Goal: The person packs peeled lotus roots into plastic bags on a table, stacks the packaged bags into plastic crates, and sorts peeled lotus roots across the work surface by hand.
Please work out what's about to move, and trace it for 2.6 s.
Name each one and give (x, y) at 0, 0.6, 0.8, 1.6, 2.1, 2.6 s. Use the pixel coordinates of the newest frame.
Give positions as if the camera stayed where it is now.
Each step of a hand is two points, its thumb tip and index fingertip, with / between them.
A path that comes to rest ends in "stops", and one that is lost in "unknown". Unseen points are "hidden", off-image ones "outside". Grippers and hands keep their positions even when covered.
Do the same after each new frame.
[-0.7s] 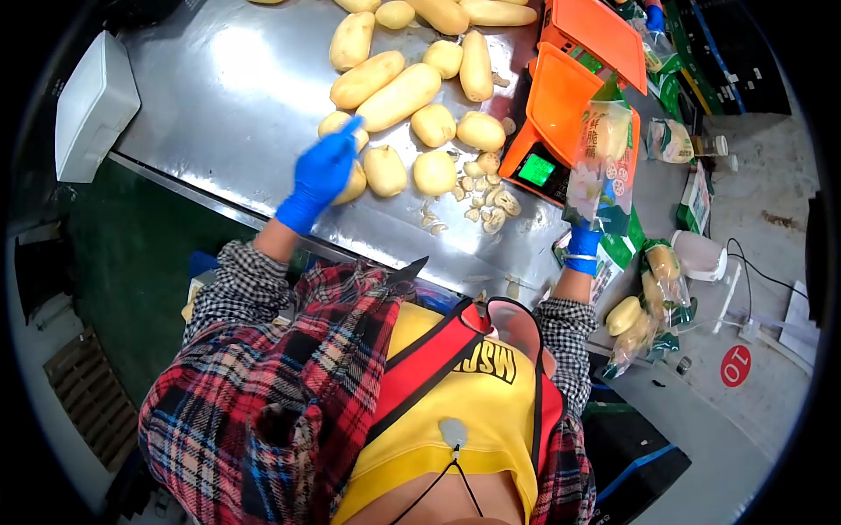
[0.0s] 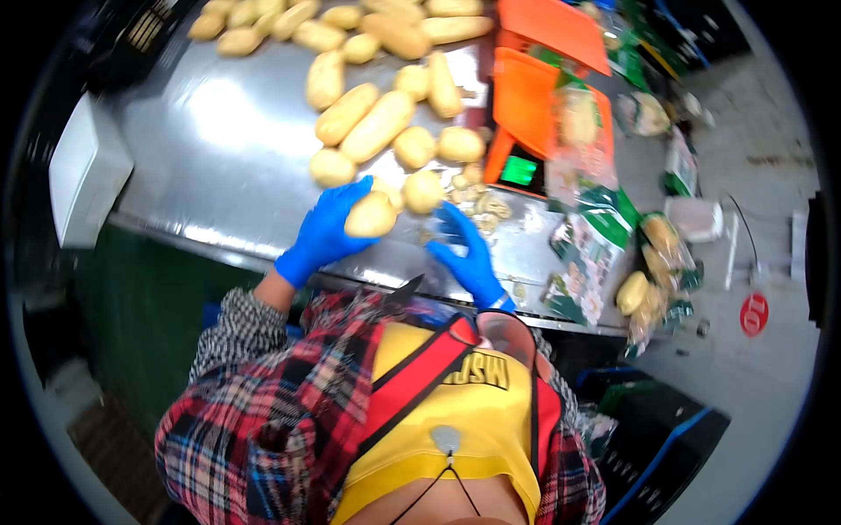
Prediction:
short peeled lotus root: (371, 215) (542, 116) (547, 123) (548, 126) (592, 266) (590, 228)
left hand: (377, 233)/(370, 183) (406, 193)/(385, 141) (392, 187)/(372, 140) (538, 151)/(555, 90) (583, 262)/(628, 205) (569, 204)/(587, 148)
right hand: (436, 245)/(443, 212) (525, 128)/(559, 116) (531, 186)/(548, 165) (489, 257)/(497, 229) (592, 280)/(593, 259) (591, 241)/(593, 223)

